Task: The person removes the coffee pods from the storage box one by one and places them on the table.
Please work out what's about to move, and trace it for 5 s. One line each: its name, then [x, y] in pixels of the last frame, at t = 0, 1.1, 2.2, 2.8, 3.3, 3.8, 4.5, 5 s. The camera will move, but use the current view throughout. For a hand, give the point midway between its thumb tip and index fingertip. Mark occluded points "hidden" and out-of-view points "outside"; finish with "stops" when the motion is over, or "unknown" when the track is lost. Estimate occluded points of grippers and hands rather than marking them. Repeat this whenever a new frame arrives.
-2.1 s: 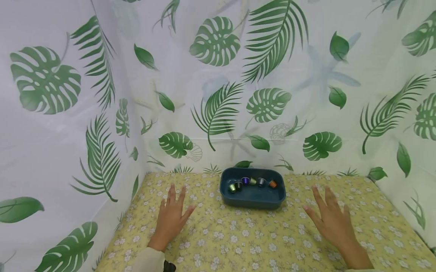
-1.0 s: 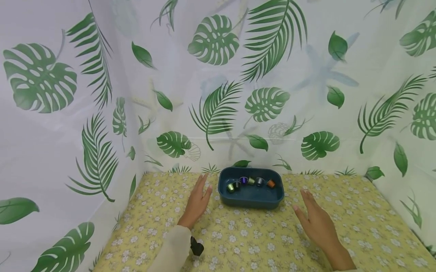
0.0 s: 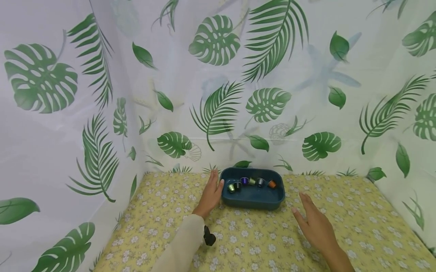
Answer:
right hand: [295, 194] [294, 194] [283, 188] [263, 181] [252, 176] [247, 178] [244, 178] [243, 181]

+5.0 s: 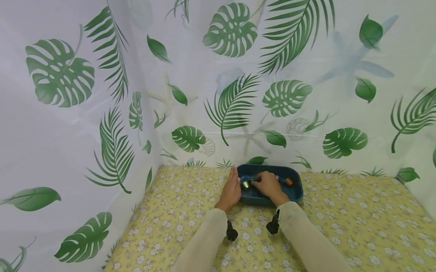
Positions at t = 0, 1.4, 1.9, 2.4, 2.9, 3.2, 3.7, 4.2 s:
black coffee pod: [251, 183] [251, 182] [251, 182] [253, 179] [256, 179] [259, 181] [261, 183] [262, 186]

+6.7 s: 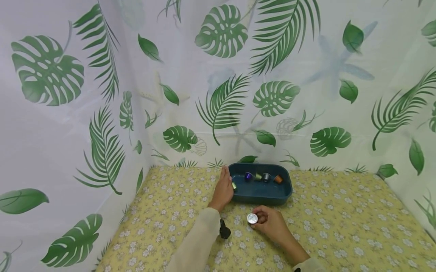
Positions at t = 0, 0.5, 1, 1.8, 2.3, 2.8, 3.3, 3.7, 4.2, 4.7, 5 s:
right hand: [255, 212] [255, 214] [257, 212] [262, 197] [258, 190] [255, 186] [250, 181] [247, 183] [244, 179] stops

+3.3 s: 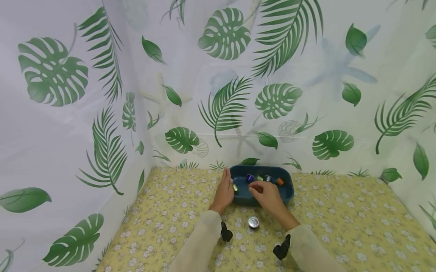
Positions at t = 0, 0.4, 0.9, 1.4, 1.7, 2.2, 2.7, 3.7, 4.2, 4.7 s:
shiny dark green coffee pod: [235, 188] [235, 188] [235, 188] [235, 188] [235, 188] [235, 185] [236, 184] [240, 182] [248, 182] [250, 184]
right hand: [252, 184] [249, 185] [245, 181] [243, 181] [242, 182] [240, 181] [238, 180] [241, 178] [248, 179] [251, 180]

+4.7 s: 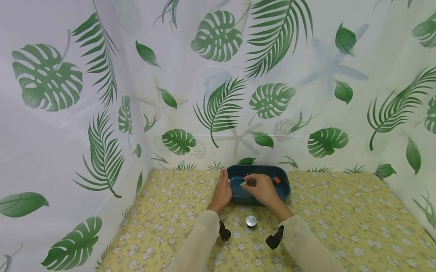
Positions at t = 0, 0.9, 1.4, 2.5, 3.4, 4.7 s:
shiny dark green coffee pod: [247, 184] [253, 187] [257, 194] [263, 210] [266, 222] [264, 225]
right hand: [248, 179] [255, 183] [260, 189] [265, 202] [268, 214] [265, 217]

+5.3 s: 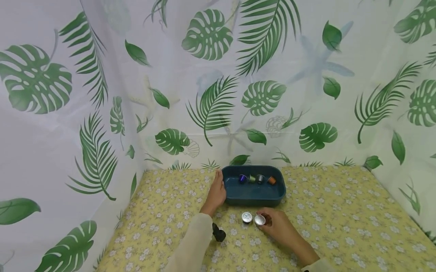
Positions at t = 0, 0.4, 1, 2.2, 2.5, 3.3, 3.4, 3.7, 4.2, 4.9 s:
right hand: [260, 213] [262, 214] [269, 196] [262, 176] [262, 175] [262, 174] [262, 175] [262, 175] [260, 177] [259, 177]

